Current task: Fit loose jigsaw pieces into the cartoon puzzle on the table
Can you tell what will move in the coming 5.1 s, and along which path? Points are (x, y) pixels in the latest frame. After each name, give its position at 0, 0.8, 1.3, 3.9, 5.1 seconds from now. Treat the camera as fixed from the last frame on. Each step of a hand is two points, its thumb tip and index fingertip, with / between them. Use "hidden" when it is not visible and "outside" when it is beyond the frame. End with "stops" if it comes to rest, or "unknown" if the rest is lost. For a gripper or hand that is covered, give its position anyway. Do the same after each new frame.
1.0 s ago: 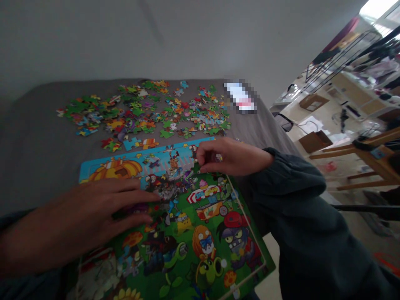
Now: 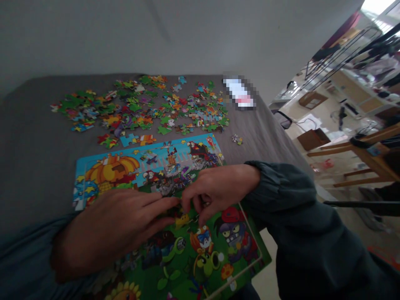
left hand: (174, 212)/(175, 211) (173, 213)/(180, 204) (165, 207)/(182, 198) (164, 215)/(163, 213) (150, 241)/(152, 241)
right hand: (203, 230)/(190, 218) (206, 227)/(197, 215) (207, 226)/(195, 214) (193, 204)/(186, 212) (191, 211)/(178, 220)

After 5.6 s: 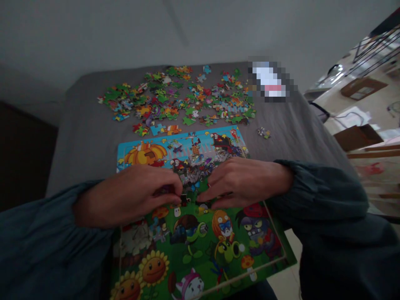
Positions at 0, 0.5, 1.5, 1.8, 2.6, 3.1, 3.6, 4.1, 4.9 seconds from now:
small black jigsaw piece: (184, 200) (191, 184) (192, 165) (193, 164) (192, 162) (193, 163) (193, 163) (193, 163) hidden
left hand: (181, 198)/(177, 201) (188, 181)/(188, 184) (189, 165)/(190, 163) (192, 183)/(191, 165) (193, 191)/(193, 157) (195, 191)/(194, 159) (181, 169)/(190, 157) (185, 169)/(186, 151) (184, 173)/(189, 163)
right hand: (211, 207)/(198, 204) (216, 205)/(208, 219) (208, 177)/(195, 179) (204, 181)/(195, 177) (199, 188)/(190, 160) (199, 199)/(197, 163) (198, 210)/(208, 177) (196, 210)/(203, 173) (202, 184)/(193, 169)

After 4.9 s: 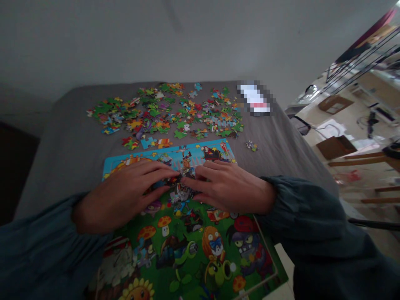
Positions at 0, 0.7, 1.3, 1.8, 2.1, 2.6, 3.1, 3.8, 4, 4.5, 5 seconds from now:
dark green jigsaw piece: (193, 222) (197, 219) (200, 209) (200, 204) (202, 202) (204, 199) (205, 194) hidden hidden hidden hidden
black, red and white jigsaw piece: (172, 179) hidden hidden hidden hidden hidden hidden (165, 178) stops
left hand: (174, 189)/(180, 177) (173, 192)/(182, 186) (176, 199)/(185, 201) (176, 199)/(183, 202) (172, 197)/(182, 202) (167, 196)/(179, 199) (170, 195)/(183, 196) (156, 171)/(163, 160) (162, 175)/(164, 155) (169, 185)/(166, 176) (167, 183)/(168, 165)
right hand: (192, 200)/(184, 184) (202, 236)/(198, 213) (204, 225)/(198, 199) (203, 217)/(197, 190) (207, 214)/(204, 198) (211, 206)/(207, 193) (210, 201)/(203, 189) (198, 205)/(184, 184) (197, 216)/(181, 175) (193, 227)/(171, 179) (194, 222)/(182, 184)

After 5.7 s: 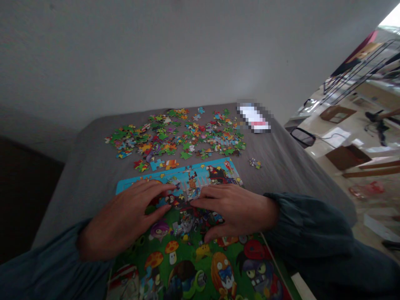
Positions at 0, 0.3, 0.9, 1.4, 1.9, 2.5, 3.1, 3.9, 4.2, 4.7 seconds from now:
black, red and white jigsaw piece: (173, 200) (174, 199) (177, 199) (181, 197) (189, 194) (183, 194) (181, 196) (187, 195) (185, 196) (184, 197)
left hand: (175, 207)/(176, 188) (175, 206)/(175, 189) (177, 208)/(179, 196) (180, 203)/(183, 194) (180, 202)/(187, 192) (180, 208)/(185, 199) (177, 207)/(180, 197) (183, 208)/(186, 200) (181, 207)/(184, 194) (177, 207)/(182, 193)
right hand: (203, 249)/(190, 208) (203, 250)/(189, 209) (191, 223)/(183, 199) (192, 212)/(183, 198) (198, 202)/(192, 197) (195, 215)/(185, 196) (195, 217)/(184, 198) (194, 194)/(193, 192) (193, 194)/(188, 192) (193, 194)/(186, 190)

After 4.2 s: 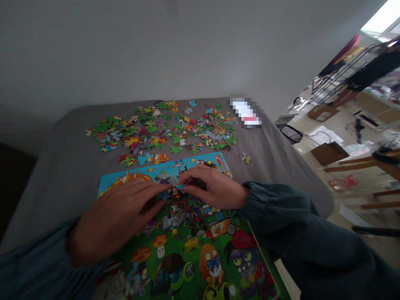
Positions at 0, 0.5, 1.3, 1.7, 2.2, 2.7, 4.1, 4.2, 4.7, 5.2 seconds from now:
left hand: (169, 203)/(173, 190) (165, 203)/(171, 188) (158, 200)/(172, 191) (146, 201)/(170, 190) (151, 206)/(175, 193) (164, 204)/(175, 196) (164, 193)/(173, 181) (163, 192)/(171, 182) (153, 199)/(171, 189) (150, 201)/(166, 189)
right hand: (182, 189)/(177, 188) (183, 189)/(175, 185) (185, 187)/(179, 186) (186, 188)/(179, 189) (183, 191)/(176, 188) (180, 196)/(176, 191) (172, 198)/(174, 183) (172, 196)/(173, 183) (185, 171)/(187, 166) (213, 154)/(211, 150)

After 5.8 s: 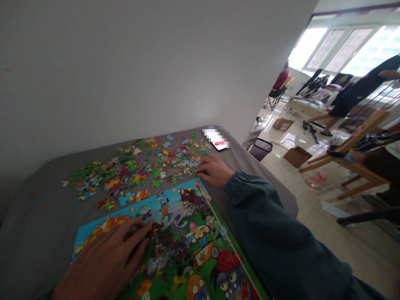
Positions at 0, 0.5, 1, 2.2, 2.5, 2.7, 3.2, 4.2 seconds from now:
red and blue jigsaw piece: (186, 140) (186, 140) (186, 140) (186, 140) (184, 142) (188, 139) (158, 220) (165, 226)
left hand: (138, 243)/(153, 228) (135, 241)/(150, 226) (142, 234)/(152, 224) (144, 232)/(149, 235) (145, 237)/(145, 248) (146, 236)/(147, 242) (147, 243)/(151, 240) (138, 244)/(156, 237)
right hand: (198, 176)/(195, 174) (203, 175)/(206, 174) (192, 162)/(190, 156) (187, 143)/(187, 141) (186, 143)/(185, 137) (185, 142)/(185, 140) (163, 224)/(160, 225) (169, 232)/(166, 222)

